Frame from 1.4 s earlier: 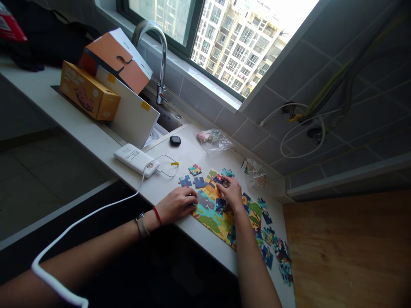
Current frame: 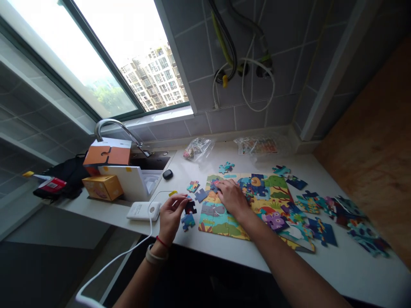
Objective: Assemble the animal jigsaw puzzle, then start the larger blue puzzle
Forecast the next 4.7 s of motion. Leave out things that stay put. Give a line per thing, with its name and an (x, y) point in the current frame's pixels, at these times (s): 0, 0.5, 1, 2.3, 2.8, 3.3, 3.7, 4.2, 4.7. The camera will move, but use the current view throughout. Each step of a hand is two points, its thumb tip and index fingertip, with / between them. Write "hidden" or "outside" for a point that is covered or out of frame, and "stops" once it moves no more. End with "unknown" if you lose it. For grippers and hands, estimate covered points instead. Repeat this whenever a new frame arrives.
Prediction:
blue puzzle piece with red animal face: (215, 186) (215, 187) (209, 196) stops
red and teal puzzle piece: (190, 206) (203, 181) (208, 188) (218, 176) (208, 210) (209, 212) stops
left hand: (187, 199)/(185, 200) (205, 173)/(202, 172) (210, 181)/(210, 181) (214, 189)/(215, 186) (213, 188)/(213, 184) (215, 190)/(216, 187) stops
right hand: (220, 192)/(213, 189) (223, 193)/(212, 191) (214, 197)/(210, 199) (223, 176)/(224, 178) (210, 201)/(208, 205) (213, 201)/(210, 204) (213, 202)/(211, 203) (208, 204)/(209, 204) (211, 203)/(215, 203)

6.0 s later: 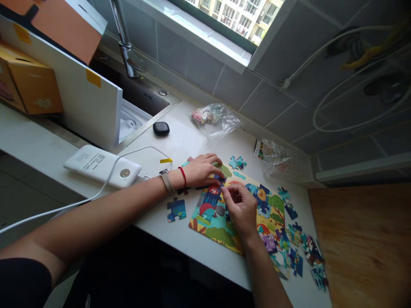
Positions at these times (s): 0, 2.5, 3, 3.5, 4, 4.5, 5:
right hand: (223, 188)/(224, 193) outside outside outside (278, 287)/(271, 283) (279, 281)/(276, 281) (287, 280)/(285, 279)

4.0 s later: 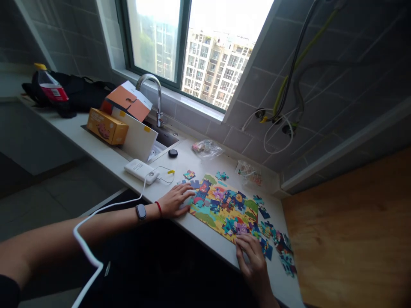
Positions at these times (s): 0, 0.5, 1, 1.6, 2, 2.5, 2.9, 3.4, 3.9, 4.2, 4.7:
left hand: (189, 207)/(196, 197) (188, 204)/(195, 195) (188, 203)/(196, 193) (186, 189)/(189, 177) (184, 187)/(187, 177) (173, 201)/(185, 188) (173, 203)/(176, 197) (176, 201)/(177, 196) (177, 204)/(180, 194) (176, 203)/(177, 198) (176, 203)/(180, 197)
right hand: (240, 246)/(235, 241) (242, 243)/(237, 238) (246, 241)/(243, 236) (245, 240)/(243, 236) (247, 241)/(244, 236) (246, 241)/(242, 235) (247, 240)/(243, 234) stops

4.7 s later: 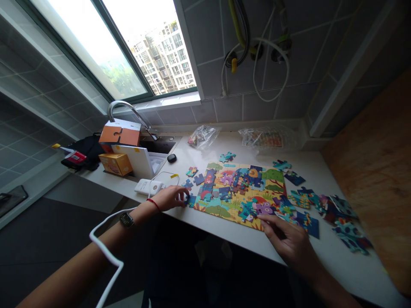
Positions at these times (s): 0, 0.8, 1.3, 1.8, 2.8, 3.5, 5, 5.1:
navy and teal puzzle piece: (191, 201) (189, 201) (206, 193) (247, 215) (246, 221) (248, 222) (250, 215) (249, 217)
left hand: (185, 205)/(188, 198) (184, 201)/(184, 197) (202, 195)/(201, 188) (246, 218)/(237, 216) (252, 232)/(251, 233) (230, 216)/(229, 224) (205, 196)/(206, 193) (203, 197)/(206, 193)
right hand: (266, 222)/(258, 218) (265, 222)/(258, 218) (266, 223)/(259, 218) (259, 228)/(256, 224) (259, 227)/(254, 218) (261, 226)/(256, 215) stops

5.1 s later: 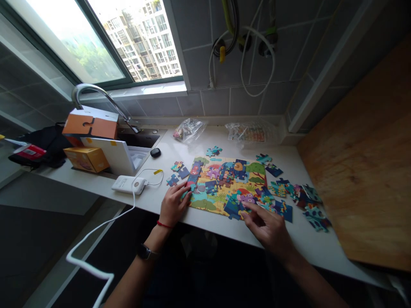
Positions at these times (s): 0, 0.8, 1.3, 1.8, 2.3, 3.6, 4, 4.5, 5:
navy and teal puzzle piece: (234, 208) (262, 202) (284, 210) stops
dark blue corner puzzle piece: (274, 170) (274, 170) (274, 170) (274, 170) (274, 170) (258, 159) (267, 162) (263, 166) (261, 164)
left hand: (190, 191)/(192, 188) (187, 194)/(191, 192) (187, 196)/(190, 195) (187, 197)/(190, 197) (187, 196)/(188, 197) (184, 196)/(188, 194) stops
right hand: (245, 213)/(242, 203) (265, 208)/(268, 202) (292, 221)/(298, 215) (301, 206)/(303, 191) (295, 195)/(298, 183) (252, 163)/(257, 162) (258, 159)/(262, 161) (261, 171)/(259, 165) (260, 169)/(259, 168)

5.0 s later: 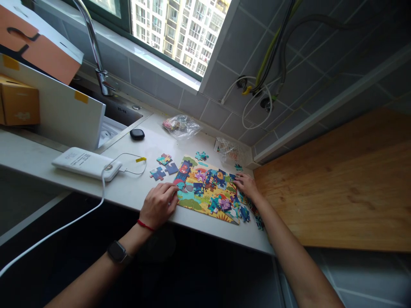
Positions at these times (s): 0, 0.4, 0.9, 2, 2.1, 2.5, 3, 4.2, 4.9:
left hand: (175, 193)/(179, 191) (175, 193)/(179, 191) (175, 193)/(179, 191) (161, 188)/(170, 194) (162, 188)/(170, 195) (163, 189)/(170, 196) (164, 189)/(170, 198) (170, 177)/(173, 163) (168, 169)/(171, 167)
right hand: (233, 181)/(232, 180) (234, 181)/(231, 178) (233, 179)/(230, 177) (200, 158)/(198, 153) (199, 157)/(198, 152) (197, 157)/(199, 153) (202, 152)/(204, 152) (242, 210)/(240, 216) (241, 207)/(237, 211)

